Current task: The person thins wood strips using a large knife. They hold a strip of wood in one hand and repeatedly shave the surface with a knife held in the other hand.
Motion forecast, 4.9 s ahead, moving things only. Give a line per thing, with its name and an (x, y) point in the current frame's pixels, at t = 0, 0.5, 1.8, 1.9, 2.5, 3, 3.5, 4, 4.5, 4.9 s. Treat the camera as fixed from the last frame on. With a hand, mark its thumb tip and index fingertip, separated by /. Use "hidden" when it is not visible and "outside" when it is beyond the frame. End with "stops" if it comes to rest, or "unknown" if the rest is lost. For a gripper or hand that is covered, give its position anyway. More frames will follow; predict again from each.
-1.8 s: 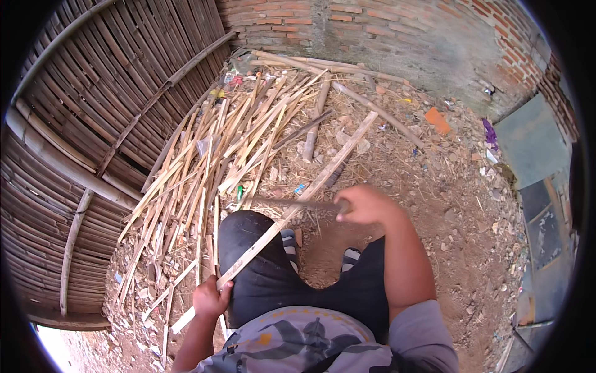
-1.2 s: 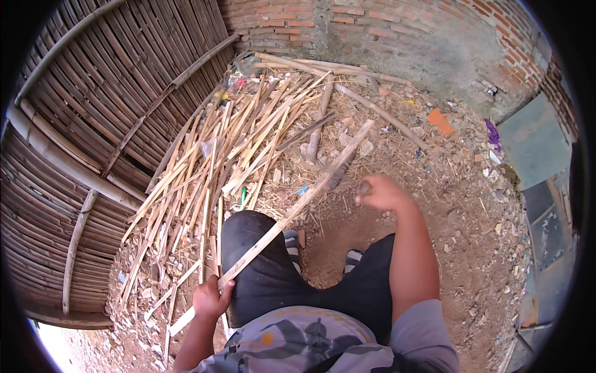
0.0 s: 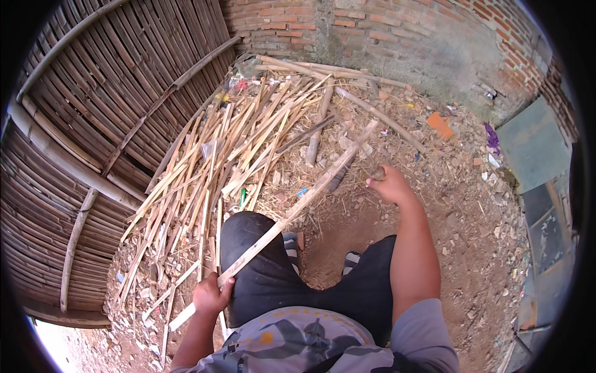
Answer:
large dark knife: (357, 143) (335, 166) (351, 148) (356, 140) (352, 144) (348, 151) (327, 170) (303, 191) (302, 190) (346, 151)
right hand: (363, 188)/(369, 178) (355, 199)/(360, 190) (361, 187)/(368, 175) (364, 184)/(372, 173) (361, 187)/(369, 175) (358, 191)/(366, 180) (352, 202)/(358, 188) (345, 213)/(347, 197) (342, 215)/(344, 198) (356, 194)/(364, 184)

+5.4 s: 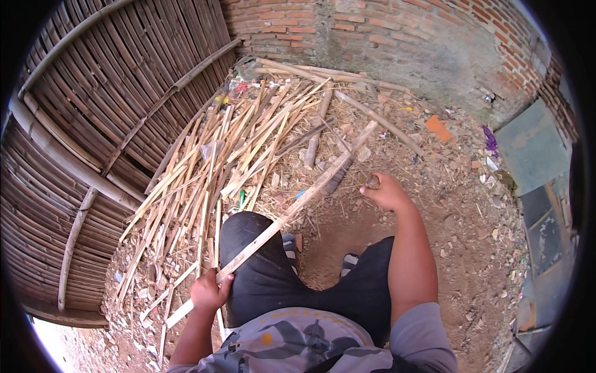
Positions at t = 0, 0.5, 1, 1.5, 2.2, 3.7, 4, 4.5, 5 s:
large dark knife: (346, 149) (338, 159) (323, 172) (310, 176) (319, 174) (342, 156) (316, 175) (316, 170) (334, 160)
right hand: (358, 193)/(367, 182) (355, 198)/(362, 184) (349, 205)/(355, 189) (344, 210)/(348, 192) (348, 205)/(353, 192) (354, 197)/(363, 182) (348, 207)/(354, 191) (346, 207)/(352, 191) (352, 200)/(359, 186)

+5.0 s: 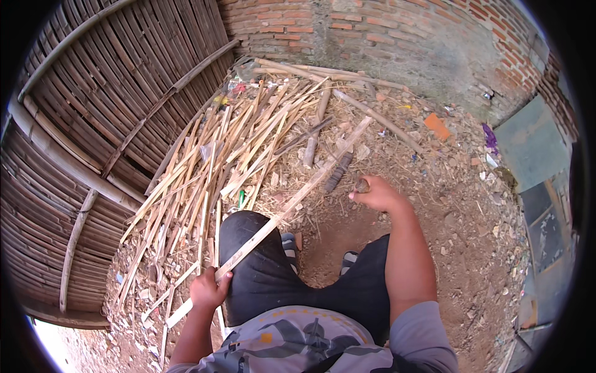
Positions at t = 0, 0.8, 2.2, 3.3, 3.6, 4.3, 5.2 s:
large dark knife: (332, 159) (318, 165) (338, 152) (327, 159) (325, 163) (319, 165) (318, 162)

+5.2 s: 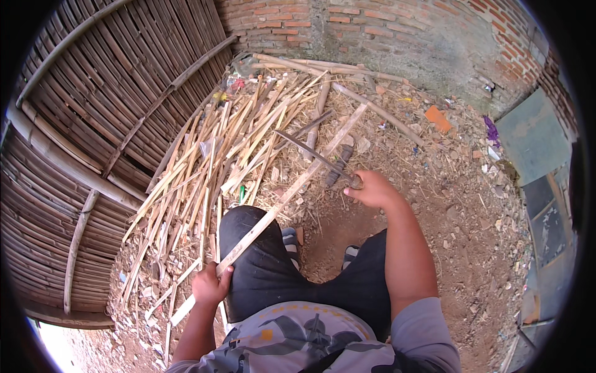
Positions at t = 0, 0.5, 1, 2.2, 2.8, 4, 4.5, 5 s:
large dark knife: (317, 156) (318, 156) (317, 155) (327, 151) (334, 142) (322, 155) (327, 152) (306, 166)
right hand: (346, 194)/(351, 178) (346, 196)/(352, 179) (345, 196)/(351, 178) (354, 193)/(360, 176) (354, 186)/(362, 176) (347, 195)/(353, 179) (353, 191)/(360, 174) (335, 197)/(339, 186)

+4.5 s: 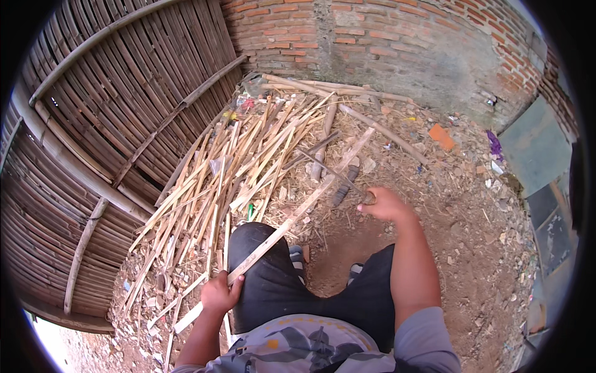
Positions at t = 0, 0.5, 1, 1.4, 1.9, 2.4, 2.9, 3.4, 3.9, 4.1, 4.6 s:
long pale wood strip: (281, 230) (281, 228) (282, 232) (286, 229) (279, 235) (279, 230) (283, 232) (281, 237) (281, 235) (282, 235) (276, 242)
large dark knife: (333, 173) (314, 186) (295, 212) (350, 160) (335, 166) (324, 181) (289, 219) (291, 215) (317, 190) (311, 209) (294, 209)
right hand: (358, 209)/(365, 194) (340, 215)/(345, 205) (333, 234)/(334, 220) (363, 199)/(370, 191) (358, 206)/(362, 196) (355, 211)/(357, 202) (336, 231)/(340, 219) (337, 235)/(340, 220) (347, 222)/(353, 209) (343, 227)/(346, 211) (336, 233)/(339, 217)

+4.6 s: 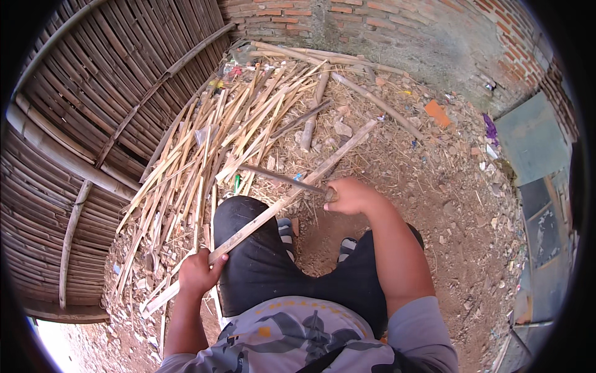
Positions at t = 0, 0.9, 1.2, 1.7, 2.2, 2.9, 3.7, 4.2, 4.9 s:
long pale wood strip: (265, 215) (272, 209) (270, 210) (274, 208) (270, 213) (269, 205) stops
large dark knife: (285, 180) (348, 127) (281, 192) (314, 156) (315, 157) (295, 163) (278, 194) (286, 184) (286, 187)
right hand: (330, 207)/(333, 190) (353, 176)/(358, 168) (329, 210)/(329, 192) (344, 194)/(349, 177) (336, 196)/(341, 184) (329, 198)/(334, 185) (328, 210)/(331, 196) (330, 209)/(335, 194) (333, 204)/(337, 190)

